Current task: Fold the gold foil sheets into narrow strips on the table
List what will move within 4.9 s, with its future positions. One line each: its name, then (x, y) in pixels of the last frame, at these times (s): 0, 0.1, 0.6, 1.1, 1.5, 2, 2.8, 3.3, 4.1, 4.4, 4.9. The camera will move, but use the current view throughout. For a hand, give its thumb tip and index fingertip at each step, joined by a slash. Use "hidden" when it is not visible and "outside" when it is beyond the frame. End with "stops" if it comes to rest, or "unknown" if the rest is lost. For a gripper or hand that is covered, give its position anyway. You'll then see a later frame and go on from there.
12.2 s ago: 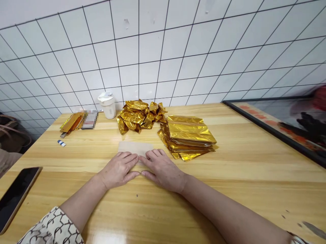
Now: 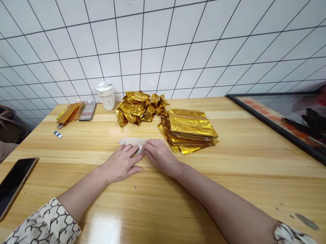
silver foil sheet with pale paper backing: (138, 145) (137, 145) (139, 145) (136, 145) (135, 148) (138, 150) (135, 147) (136, 147) (137, 146) (139, 143) (139, 152)
left hand: (143, 169)/(145, 154) (143, 169)/(145, 155) (129, 147)/(136, 146) (122, 143)/(127, 136) (122, 143)/(127, 146) (137, 155)/(140, 149) (127, 143)/(123, 147) (122, 142)/(122, 142) (122, 143)/(122, 144) (123, 144)/(124, 145) (138, 151)/(136, 154)
right hand: (145, 148)/(143, 151) (145, 147)/(143, 150) (148, 144)/(145, 138) (148, 144)/(145, 142) (148, 145)/(145, 148) (140, 153)/(137, 147) (144, 146)/(145, 149) (147, 144)/(146, 143) (151, 144)/(151, 147) (150, 143)/(148, 141) (140, 151)/(142, 153)

